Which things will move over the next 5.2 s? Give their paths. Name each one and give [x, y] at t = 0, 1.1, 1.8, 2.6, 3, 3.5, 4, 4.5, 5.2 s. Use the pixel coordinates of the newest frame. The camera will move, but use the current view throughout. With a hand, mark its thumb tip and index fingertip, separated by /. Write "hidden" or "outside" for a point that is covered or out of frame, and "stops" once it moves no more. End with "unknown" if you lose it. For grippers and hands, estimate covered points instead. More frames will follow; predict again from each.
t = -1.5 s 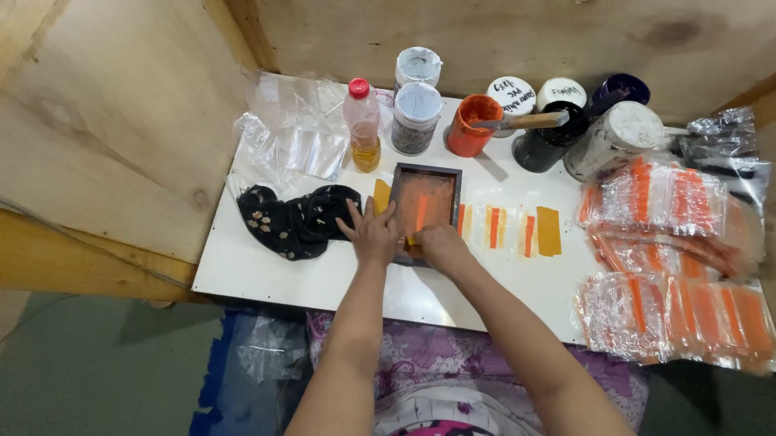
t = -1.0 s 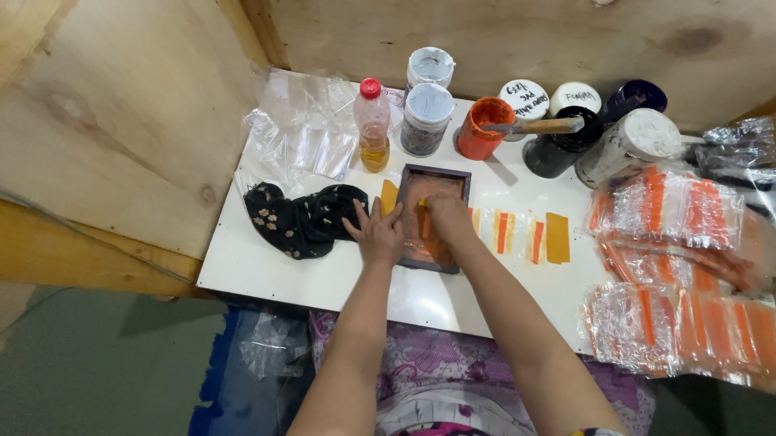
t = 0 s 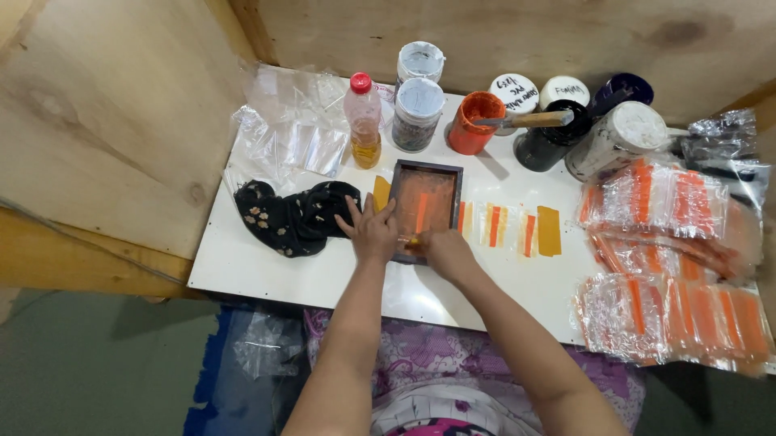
small yellow squeegee: [413, 243] [424, 188] [407, 234] [427, 180] [415, 212] [422, 190] [410, 205] [427, 176] [415, 213]
right hand: [422, 250]/[417, 246] [434, 190]/[432, 196] [418, 249]/[414, 245] [432, 185]/[424, 181] [424, 225]/[421, 222] [428, 199]/[427, 197] [420, 213]/[415, 215] [439, 181]/[431, 180] [426, 224]/[422, 224]

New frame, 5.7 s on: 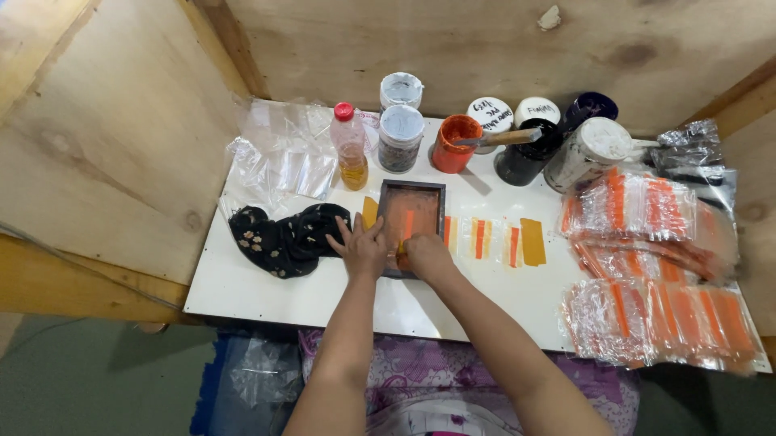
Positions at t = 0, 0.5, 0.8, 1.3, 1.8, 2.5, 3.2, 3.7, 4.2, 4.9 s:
small yellow squeegee: [401, 249] [421, 209] [419, 202] [405, 238] [409, 198] [423, 198] [419, 213] [406, 213] [402, 234] [419, 204]
right hand: [412, 258]/[408, 255] [425, 211]/[424, 206] [424, 206]/[420, 201] [409, 256]/[413, 247] [416, 201]/[413, 202] [436, 201]/[432, 201] [430, 219]/[428, 218] [417, 214]/[415, 218] [410, 245]/[411, 245] [422, 209]/[422, 204]

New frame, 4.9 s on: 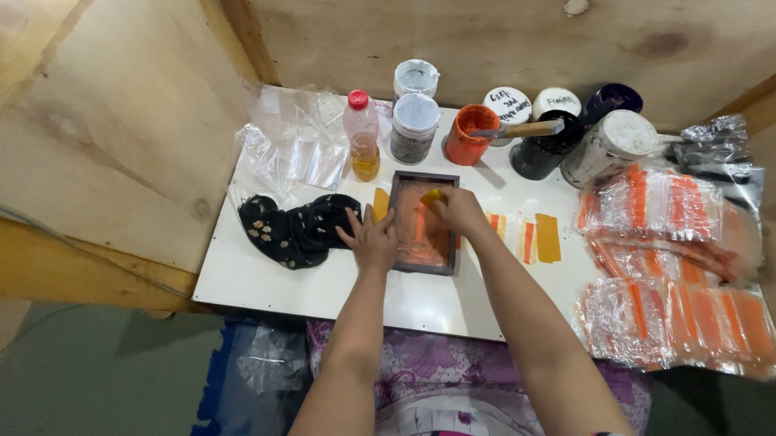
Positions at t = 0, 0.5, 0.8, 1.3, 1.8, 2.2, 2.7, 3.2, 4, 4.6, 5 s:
small yellow squeegee: [432, 197] [420, 199] [415, 234] [437, 196] [430, 245] [423, 196] [417, 221] [418, 247] [433, 255] [434, 267] [434, 267]
left hand: [389, 228]/[394, 213] [390, 227]/[395, 212] [391, 229]/[397, 214] [390, 231]/[396, 214] [391, 230]/[396, 214] [391, 230]/[396, 214] [390, 230]/[395, 214] [392, 228]/[396, 212] [391, 253]/[384, 238] [378, 243]/[374, 236] [395, 243]/[382, 236]
right hand: [435, 203]/[435, 197] [424, 216]/[420, 205] [426, 241]/[421, 242] [445, 202]/[440, 197] [442, 248]/[441, 253] [428, 204]/[424, 199] [425, 230]/[424, 233] [430, 250]/[424, 248] [441, 262]/[435, 252] [471, 257]/[477, 242] [479, 260]/[479, 251]

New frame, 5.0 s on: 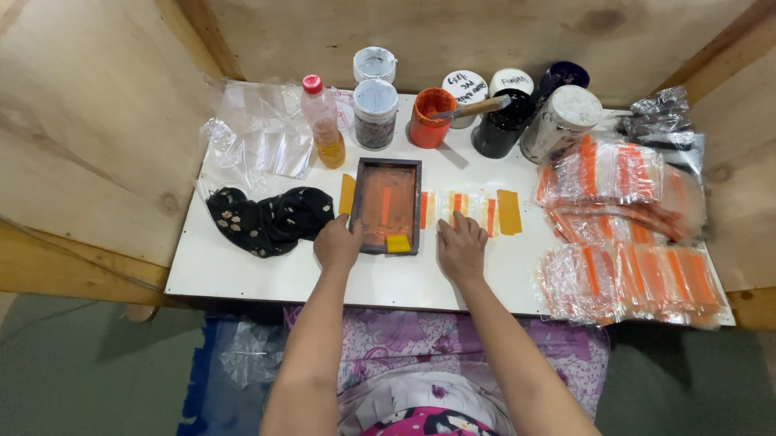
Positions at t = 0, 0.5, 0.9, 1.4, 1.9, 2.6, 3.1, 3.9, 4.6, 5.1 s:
dark wooden screen-printing frame: [387, 205] [387, 205] [386, 204] [386, 200] [388, 203] [306, 221] [283, 218] [287, 225] stops
small yellow squeegee: [398, 243] [396, 244] [393, 241] [389, 238] [388, 240] [309, 266] [293, 259] [293, 262] stops
black floral cloth: [269, 219] [269, 219] [269, 219] [269, 219] [269, 219] [244, 215] [370, 270] [457, 247] [440, 253] [449, 273]
left hand: [358, 222]/[347, 218] [359, 220]/[350, 217] [356, 217]/[348, 215] [354, 216]/[347, 215] [354, 218]/[348, 217] [269, 242]/[267, 238] [249, 244]/[248, 243] [250, 243]/[245, 240] [361, 243]/[365, 237] [465, 259]/[462, 232]
right hand: [440, 233]/[441, 225] [440, 234]/[442, 228] [441, 233]/[442, 229] [442, 233]/[443, 228] [440, 234]/[444, 224] [336, 256]/[337, 245] [426, 289]/[421, 287] [586, 226]/[570, 228] [555, 229]/[539, 229] [465, 252]/[462, 245]

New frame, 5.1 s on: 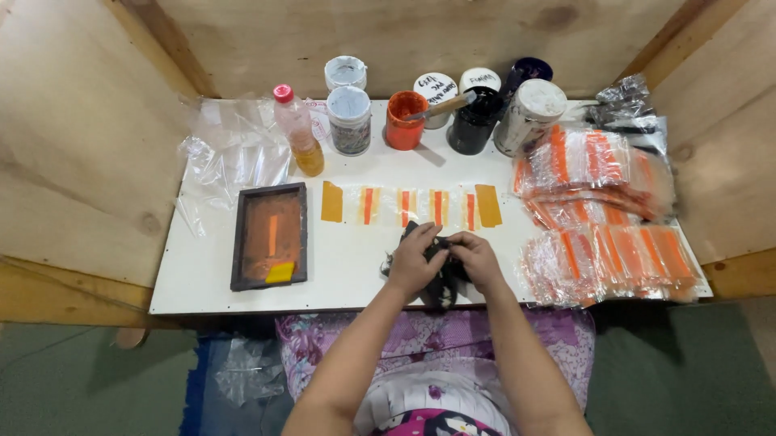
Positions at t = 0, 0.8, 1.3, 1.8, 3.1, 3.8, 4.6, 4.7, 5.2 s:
black floral cloth: [434, 269] [438, 274] [439, 274] [461, 274] [464, 287] [463, 288] [462, 288] [461, 288] [454, 283]
left hand: [446, 252]/[441, 226] [434, 245]/[437, 243] [430, 240]/[433, 240] [457, 253]/[460, 249] [468, 267]/[455, 234] [471, 265]/[455, 228] [468, 264]/[455, 230] [467, 262]/[451, 227] [439, 255]/[426, 218]
right hand: [448, 246]/[444, 240] [440, 247]/[440, 238] [439, 248]/[441, 245] [489, 224]/[484, 222] [461, 236]/[445, 238] [473, 221]/[458, 211] [471, 237]/[454, 228] [475, 235]/[459, 226] [452, 233]/[439, 224]

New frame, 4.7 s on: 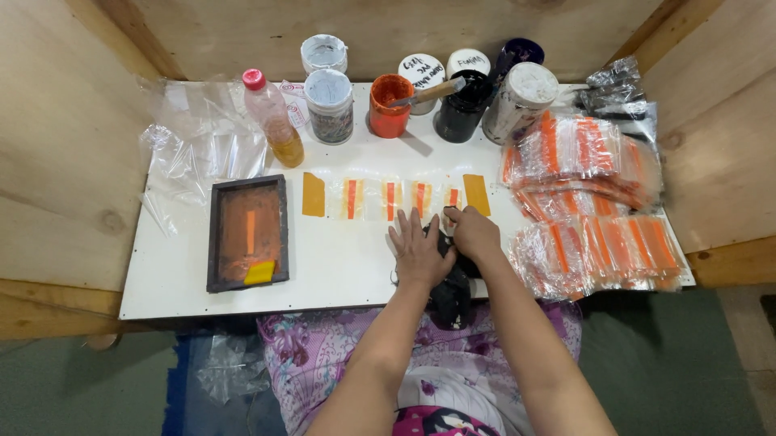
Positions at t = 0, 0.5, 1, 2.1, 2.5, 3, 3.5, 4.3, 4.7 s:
black floral cloth: [447, 281] [440, 275] [444, 277] [459, 289] [458, 292] [458, 294] [461, 291] [431, 278] [409, 275]
clear plastic strip with orange stripes: [395, 200] [395, 200] [395, 200] [395, 200] [395, 200] [395, 200] [395, 200] [397, 198] [375, 194]
left hand: [453, 253]/[437, 217] [424, 246]/[411, 208] [447, 247]/[430, 212] [472, 255]/[463, 222] [473, 259]/[464, 228] [471, 262]/[460, 238] [473, 262]/[466, 227] [407, 235]/[373, 206] [359, 226]/[320, 199]
right hand: [461, 224]/[445, 215] [438, 223]/[424, 213] [450, 217]/[439, 205] [480, 220]/[474, 205] [472, 224]/[465, 215] [472, 227]/[463, 222] [488, 224]/[480, 215] [480, 224]/[471, 216] [481, 225]/[473, 217]

